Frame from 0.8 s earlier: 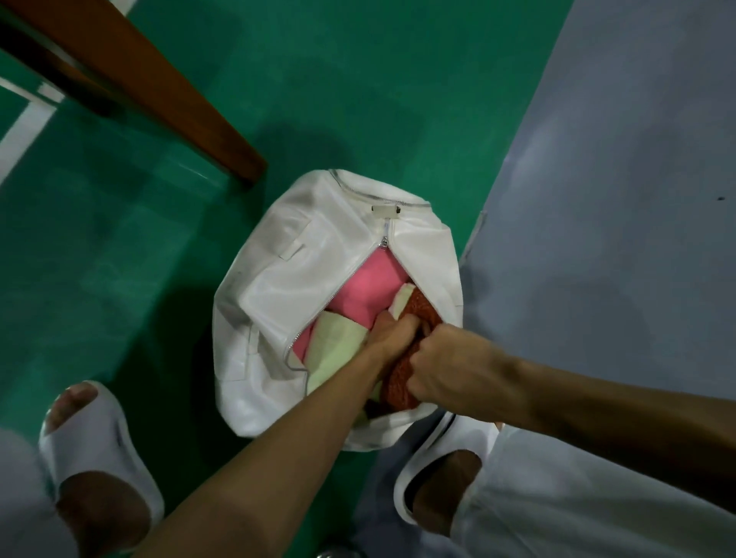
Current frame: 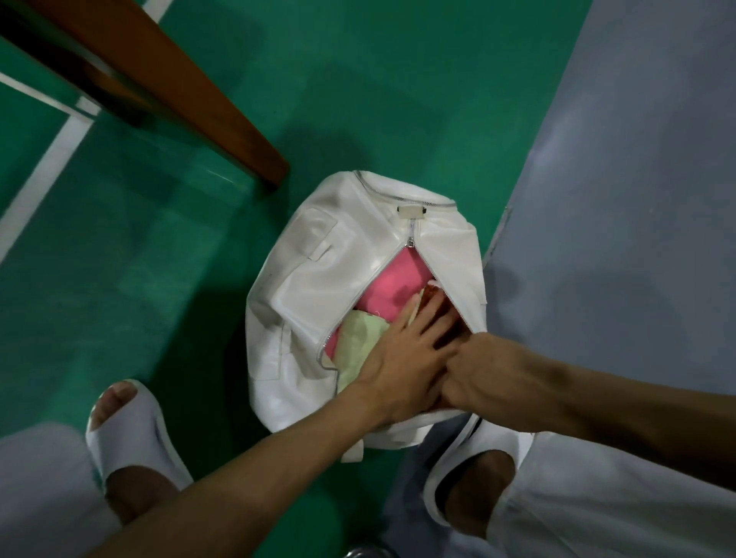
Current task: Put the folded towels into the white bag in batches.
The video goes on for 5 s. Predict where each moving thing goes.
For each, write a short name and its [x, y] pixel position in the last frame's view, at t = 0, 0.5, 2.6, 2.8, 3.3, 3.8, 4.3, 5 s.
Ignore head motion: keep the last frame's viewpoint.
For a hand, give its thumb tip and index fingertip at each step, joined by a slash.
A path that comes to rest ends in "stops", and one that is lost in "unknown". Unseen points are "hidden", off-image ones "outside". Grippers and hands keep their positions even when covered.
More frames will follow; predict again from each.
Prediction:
white zippered bag: [367, 310] [368, 311] [373, 315] [373, 315] [373, 321] [373, 320] [373, 328] [370, 320]
rust-brown folded towel: [440, 339] [437, 338] [441, 350] [432, 364] [441, 403] stops
light green folded towel: [358, 347] [358, 347] [377, 359] [379, 366] [374, 378] [378, 374] [368, 410] [368, 410]

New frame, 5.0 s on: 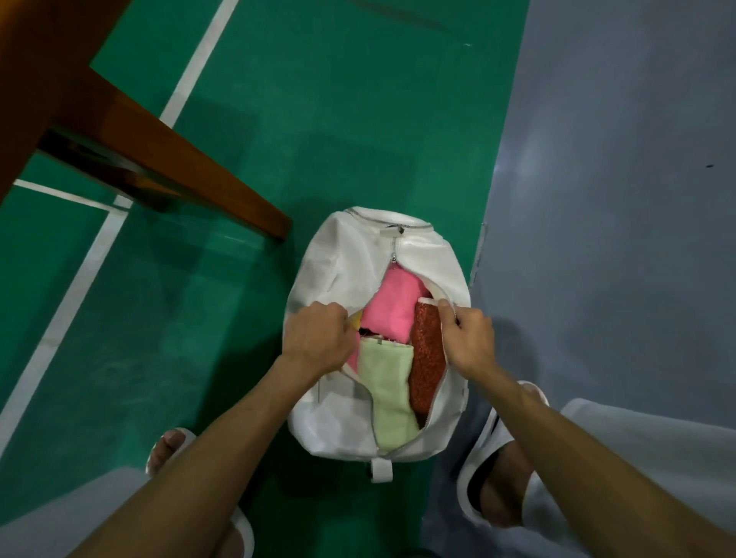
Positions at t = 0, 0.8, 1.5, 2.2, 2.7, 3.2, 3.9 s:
left hand: [346, 315]/[336, 331] [378, 324]/[373, 314] [377, 293]/[372, 322] [407, 214]/[388, 217] [384, 274]/[374, 281] [391, 306]/[373, 315] [372, 328]/[366, 347]
right hand: [445, 299]/[451, 337] [396, 295]/[398, 260] [399, 262]/[391, 263] [391, 293]/[389, 307] [384, 311]/[373, 316] [388, 344]/[376, 357] [368, 452]/[368, 461]

